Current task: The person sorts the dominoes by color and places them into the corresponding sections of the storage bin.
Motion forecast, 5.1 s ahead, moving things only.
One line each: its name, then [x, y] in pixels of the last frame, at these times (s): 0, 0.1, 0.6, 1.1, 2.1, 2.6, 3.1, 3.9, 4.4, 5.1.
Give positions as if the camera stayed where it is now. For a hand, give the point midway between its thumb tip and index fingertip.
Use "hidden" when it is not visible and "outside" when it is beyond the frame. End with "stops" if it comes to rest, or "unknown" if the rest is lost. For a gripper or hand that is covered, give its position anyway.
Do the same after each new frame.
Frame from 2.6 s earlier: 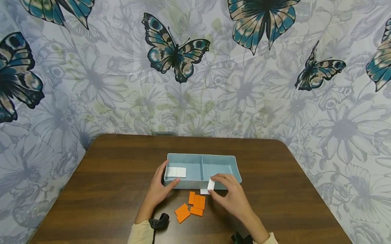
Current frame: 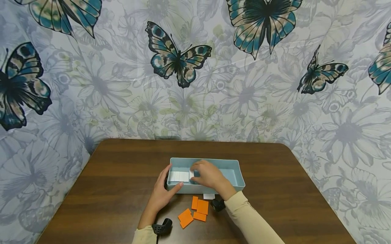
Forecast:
right hand: [190, 177] [190, 178] [190, 180] [189, 180] [187, 174] [191, 174] [197, 180] [206, 195] [209, 202] [213, 205]

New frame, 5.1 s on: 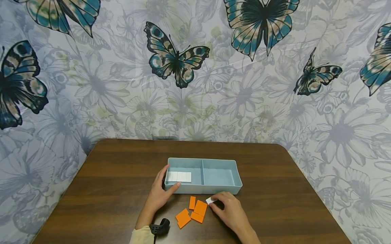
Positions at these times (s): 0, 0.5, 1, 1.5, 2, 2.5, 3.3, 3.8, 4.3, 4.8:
white domino: [211, 200] [213, 200] [215, 199] [215, 200] [214, 200] [212, 198] [204, 184] [199, 176] [194, 172] [192, 173]
right hand: [210, 205] [213, 208] [214, 203] [215, 204] [213, 204] [211, 201] [204, 188] [197, 180] [193, 175] [191, 175]

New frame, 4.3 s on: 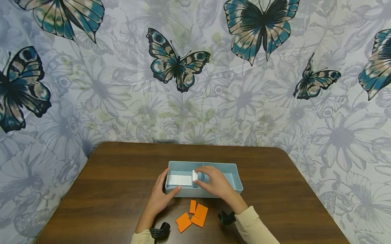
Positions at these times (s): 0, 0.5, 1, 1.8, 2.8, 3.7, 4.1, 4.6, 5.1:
right hand: [194, 178] [191, 178] [192, 181] [194, 183] [192, 183] [200, 173] [215, 173] [226, 176] [230, 178]

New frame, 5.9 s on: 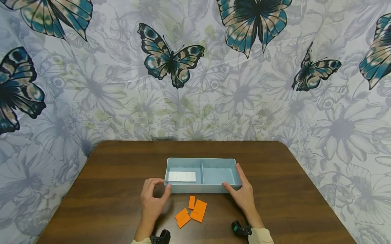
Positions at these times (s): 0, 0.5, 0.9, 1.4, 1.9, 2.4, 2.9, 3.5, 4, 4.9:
orange domino: [192, 202] [192, 202] [192, 202] [193, 202] [193, 200] [196, 197] [206, 185] [213, 175] [219, 170] [226, 173]
left hand: [167, 186] [186, 198] [191, 202] [193, 203] [194, 202] [197, 200] [207, 188] [215, 178] [221, 172] [228, 175]

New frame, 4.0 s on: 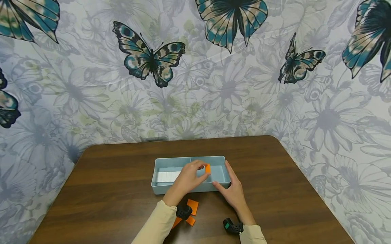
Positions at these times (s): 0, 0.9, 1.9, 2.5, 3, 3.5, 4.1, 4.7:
orange domino: [208, 169] [216, 171] [220, 174] stops
left hand: [209, 171] [217, 173] [221, 176] [224, 176] [223, 172] [218, 167] [210, 181] [203, 201]

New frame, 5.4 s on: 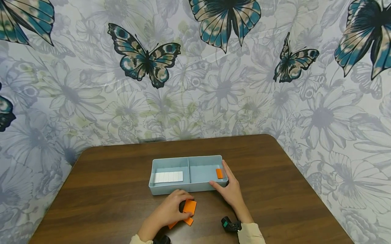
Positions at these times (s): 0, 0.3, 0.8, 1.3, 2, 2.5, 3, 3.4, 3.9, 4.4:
left hand: [193, 209] [193, 209] [194, 211] [194, 209] [184, 210] [175, 215] [166, 216] [170, 216] [174, 213] [175, 209]

